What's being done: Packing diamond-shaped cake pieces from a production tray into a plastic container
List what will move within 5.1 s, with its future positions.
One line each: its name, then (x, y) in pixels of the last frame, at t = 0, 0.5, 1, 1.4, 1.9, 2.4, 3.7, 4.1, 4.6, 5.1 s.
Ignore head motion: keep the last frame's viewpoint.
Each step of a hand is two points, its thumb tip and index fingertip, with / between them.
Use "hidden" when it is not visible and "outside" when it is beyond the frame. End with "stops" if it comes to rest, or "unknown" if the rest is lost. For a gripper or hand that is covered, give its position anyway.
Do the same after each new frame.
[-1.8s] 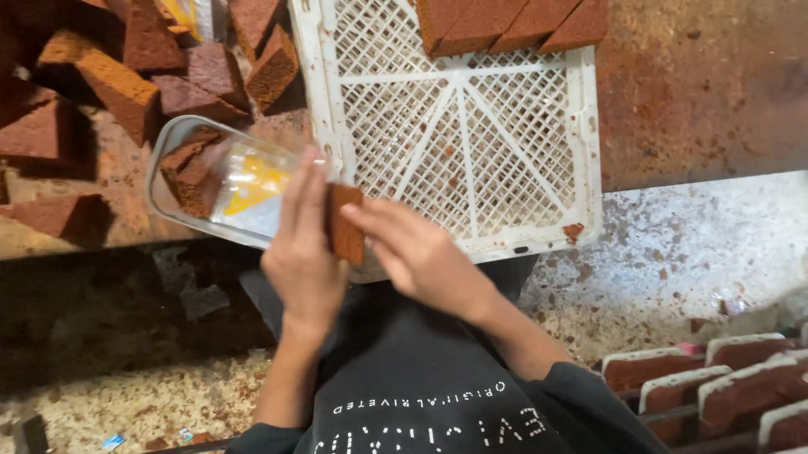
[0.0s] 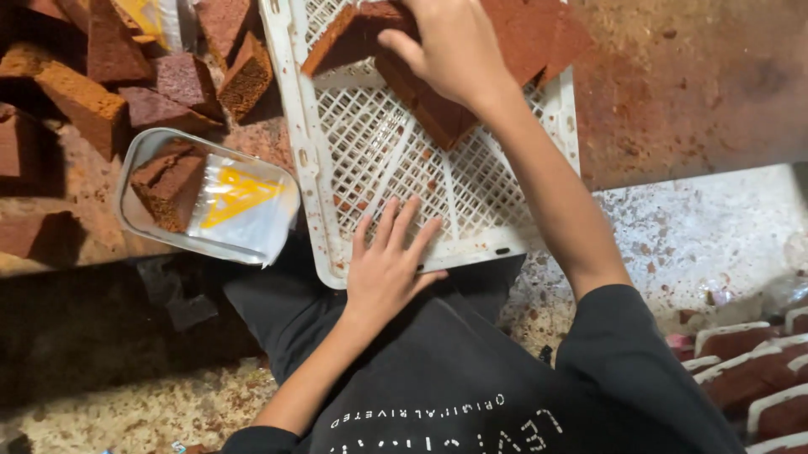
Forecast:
brown cake wedge: (351, 35) (398, 135) (445, 170) (404, 187) (297, 226) (391, 79) hidden hidden hidden hidden
brown cake wedge: hidden hidden (396, 114) (396, 114) (396, 114) (396, 114) (272, 219) (317, 161) hidden hidden
clear plastic wrapper: hidden hidden hidden hidden (209, 188) (370, 82) hidden hidden hidden hidden
clear plastic wrapper: hidden hidden hidden hidden hidden hidden (221, 187) (334, 190) hidden hidden
left hand: (446, 279)/(438, 220) (296, 207)/(287, 211) (300, 204)/(269, 237) (259, 221)/(245, 213) (295, 220)/(270, 175) (299, 220)/(296, 207) (258, 224)/(237, 170) (364, 254)/(381, 226) (303, 202)/(293, 195) (262, 211)/(263, 228)
right hand: (382, 33)/(394, 4) (434, 149)/(440, 136) (450, 163)/(468, 145) (415, 192)/(424, 169) (322, 255)/(302, 235) (430, 119)/(449, 66) (308, 242)/(292, 227) (341, 179)/(343, 142) unknown

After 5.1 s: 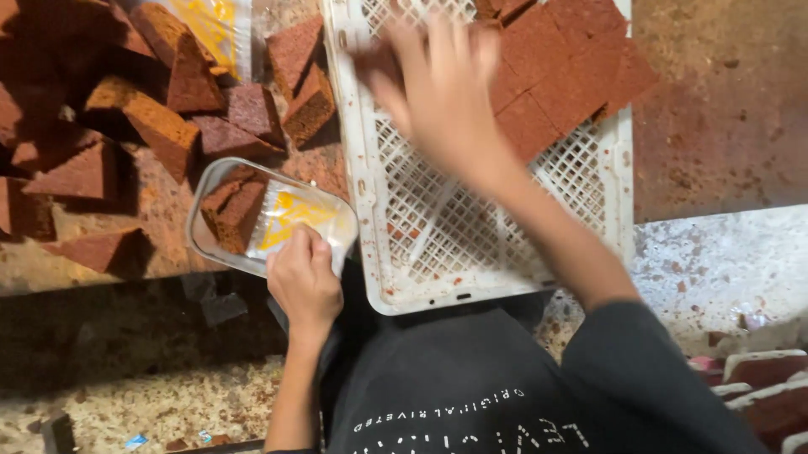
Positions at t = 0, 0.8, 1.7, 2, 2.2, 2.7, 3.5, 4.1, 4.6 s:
brown cake wedge: hidden (448, 243) (411, 232) (480, 208) hidden hidden hidden hidden hidden
brown cake wedge: hidden (475, 213) (475, 213) (475, 213) (475, 213) (456, 201) (423, 217) (372, 266) (414, 260)
clear plastic wrapper: hidden hidden (417, 245) (452, 246) hidden hidden hidden hidden hidden
clear plastic wrapper: hidden hidden hidden hidden hidden hidden hidden (299, 241) (428, 282)
left hand: (319, 242)/(317, 257) (325, 246)/(339, 230) (429, 288)/(445, 269) (421, 312)/(430, 300) (350, 244)/(337, 230) (361, 248)/(320, 281) (320, 251)/(312, 255) (348, 262)/(352, 219) (452, 346)/(478, 329)

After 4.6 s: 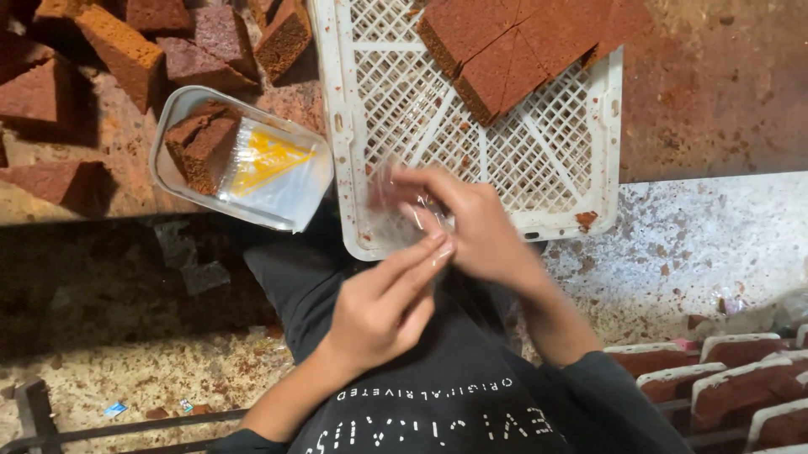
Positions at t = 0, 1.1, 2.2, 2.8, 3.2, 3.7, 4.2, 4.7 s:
brown cake wedge: (485, 81) (470, 109) (393, 177) hidden hidden hidden hidden hidden
brown cake wedge: hidden hidden (464, 93) (464, 93) (453, 99) (422, 133) (398, 149) (350, 151)
clear plastic wrapper: hidden hidden hidden hidden hidden hidden (269, 158) (352, 158)
left hand: (426, 276)/(454, 256) (304, 178)/(300, 175) (345, 193)/(357, 134) (333, 187)/(332, 177) (319, 167)/(295, 201) (299, 199)/(286, 176) (301, 192)/(304, 179) (379, 198)/(382, 176)
right hand: (405, 207)/(395, 178) (468, 133)/(494, 91) (418, 209)/(406, 195) (530, 88)/(574, 25) (428, 132)/(475, 88) (447, 149)/(462, 110) (423, 171)/(437, 128) (386, 193)/(384, 170)

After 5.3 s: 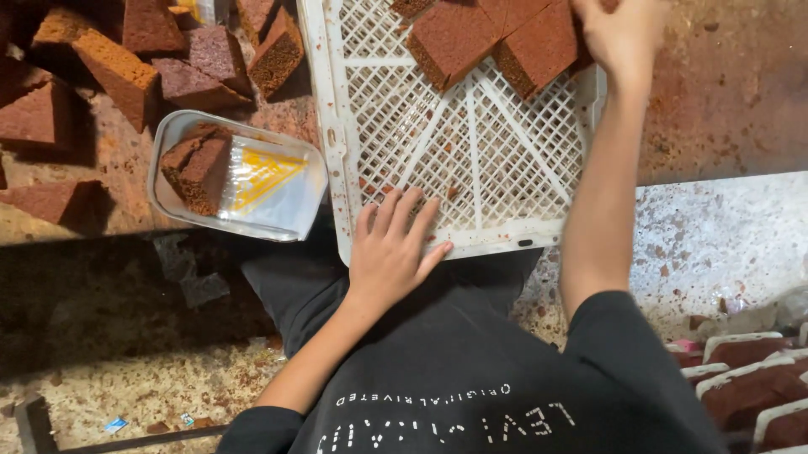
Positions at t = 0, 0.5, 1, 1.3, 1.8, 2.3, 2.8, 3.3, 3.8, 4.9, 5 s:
brown cake wedge: hidden (550, 75) (511, 98) (484, 114) (343, 158) hidden hidden hidden hidden hidden hidden
brown cake wedge: (530, 57) (468, 103) (414, 164) (414, 164) (414, 164) (414, 164) (386, 174) (349, 204) (334, 196) hidden hidden
brown cake wedge: hidden hidden (461, 108) (451, 107) (451, 107) (451, 107) (451, 107) (451, 107) (451, 107) (443, 129) (433, 139)
clear plastic wrapper: hidden hidden hidden hidden hidden hidden hidden (259, 173) (367, 210) hidden hidden
left hand: (450, 244)/(432, 202) (387, 222)/(382, 216) (313, 177)/(286, 215) (279, 203)/(287, 179) (355, 229)/(373, 195) (318, 192)/(309, 196) (329, 190)/(296, 219) (295, 196)/(303, 179) (409, 256)/(429, 236) (324, 187)/(290, 229) (303, 181)/(286, 219)
right hand: outside (510, 61)/(530, 39) (450, 144)/(441, 104) (498, 101)/(502, 85) (369, 200)/(362, 169) (461, 123)/(476, 104) (389, 195)/(407, 156) (373, 221)/(394, 178) (380, 197)/(375, 159) (438, 135)/(476, 130) (426, 144)/(467, 137)

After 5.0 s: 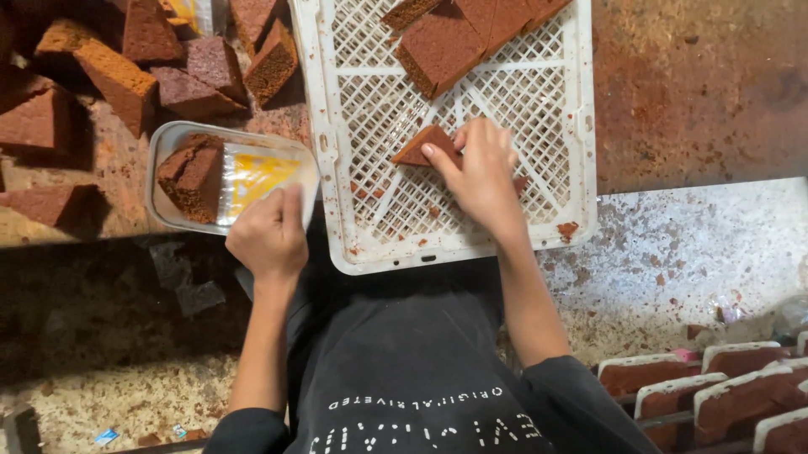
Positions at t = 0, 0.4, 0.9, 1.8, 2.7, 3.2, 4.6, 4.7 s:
clear plastic container: (232, 178) (231, 179) (231, 179) (231, 179) (231, 179) (231, 179) (227, 162) (224, 171)
brown cake wedge: (425, 148) (419, 162) (340, 220) hidden hidden hidden hidden hidden
brown cake wedge: (518, 187) (518, 187) (518, 187) (475, 212) (337, 183) (337, 183) hidden hidden
brown cake wedge: (408, 11) (408, 11) (408, 11) (408, 11) (408, 11) hidden (403, 12) (401, 33)
brown cake wedge: (431, 59) (431, 59) (431, 59) (431, 59) (431, 59) (431, 59) (422, 58) (416, 82)
left hand: (299, 188)/(284, 225) (280, 206)/(279, 203) (334, 201)/(326, 160) (312, 183)/(280, 217) (289, 198)/(288, 186) (279, 205)/(285, 192) (267, 194)/(264, 213) (302, 202)/(293, 197)
right hand: (419, 153)/(459, 146) (409, 184)/(444, 165) (351, 251)/(340, 213) (483, 241)/(483, 199) (356, 211)/(367, 180) (358, 212)/(371, 176) (425, 8)/outside (418, 29)/(430, 13)

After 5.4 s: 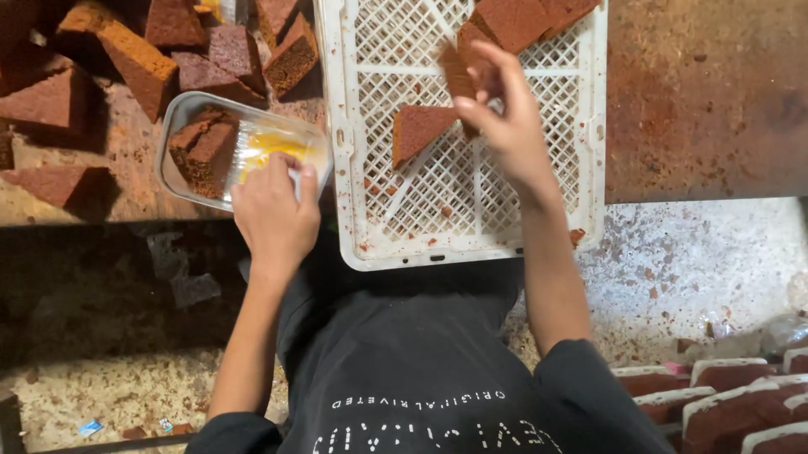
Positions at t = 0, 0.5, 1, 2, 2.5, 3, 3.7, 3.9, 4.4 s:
brown cake wedge: (461, 82) (445, 156) (340, 185) hidden hidden hidden hidden hidden hidden
brown cake wedge: (419, 129) (419, 129) (419, 129) (402, 137) (400, 178) (412, 150) (358, 163) (463, 53) hidden
brown cake wedge: hidden (474, 59) (474, 59) (474, 59) (474, 59) (474, 59) (474, 59) (464, 68) (443, 87)
clear plastic wrapper: hidden hidden hidden hidden hidden (272, 157) (379, 196) (446, 102) hidden
left hand: (309, 168)/(298, 172) (305, 170)/(294, 182) (306, 192)/(311, 155) (314, 165)/(296, 196) (336, 175)/(308, 194) (301, 192)/(309, 180) (405, 250)/(433, 223) (353, 212)/(363, 200) (314, 165)/(300, 197)
right hand: (463, 101)/(472, 54) (431, 177)/(441, 148) (354, 221)/(350, 193) (408, 147)/(437, 133) (398, 195)/(427, 174) (416, 182)/(438, 153) (384, 192)/(383, 159) (465, 118)/(450, 94) (439, 108)/(435, 80)

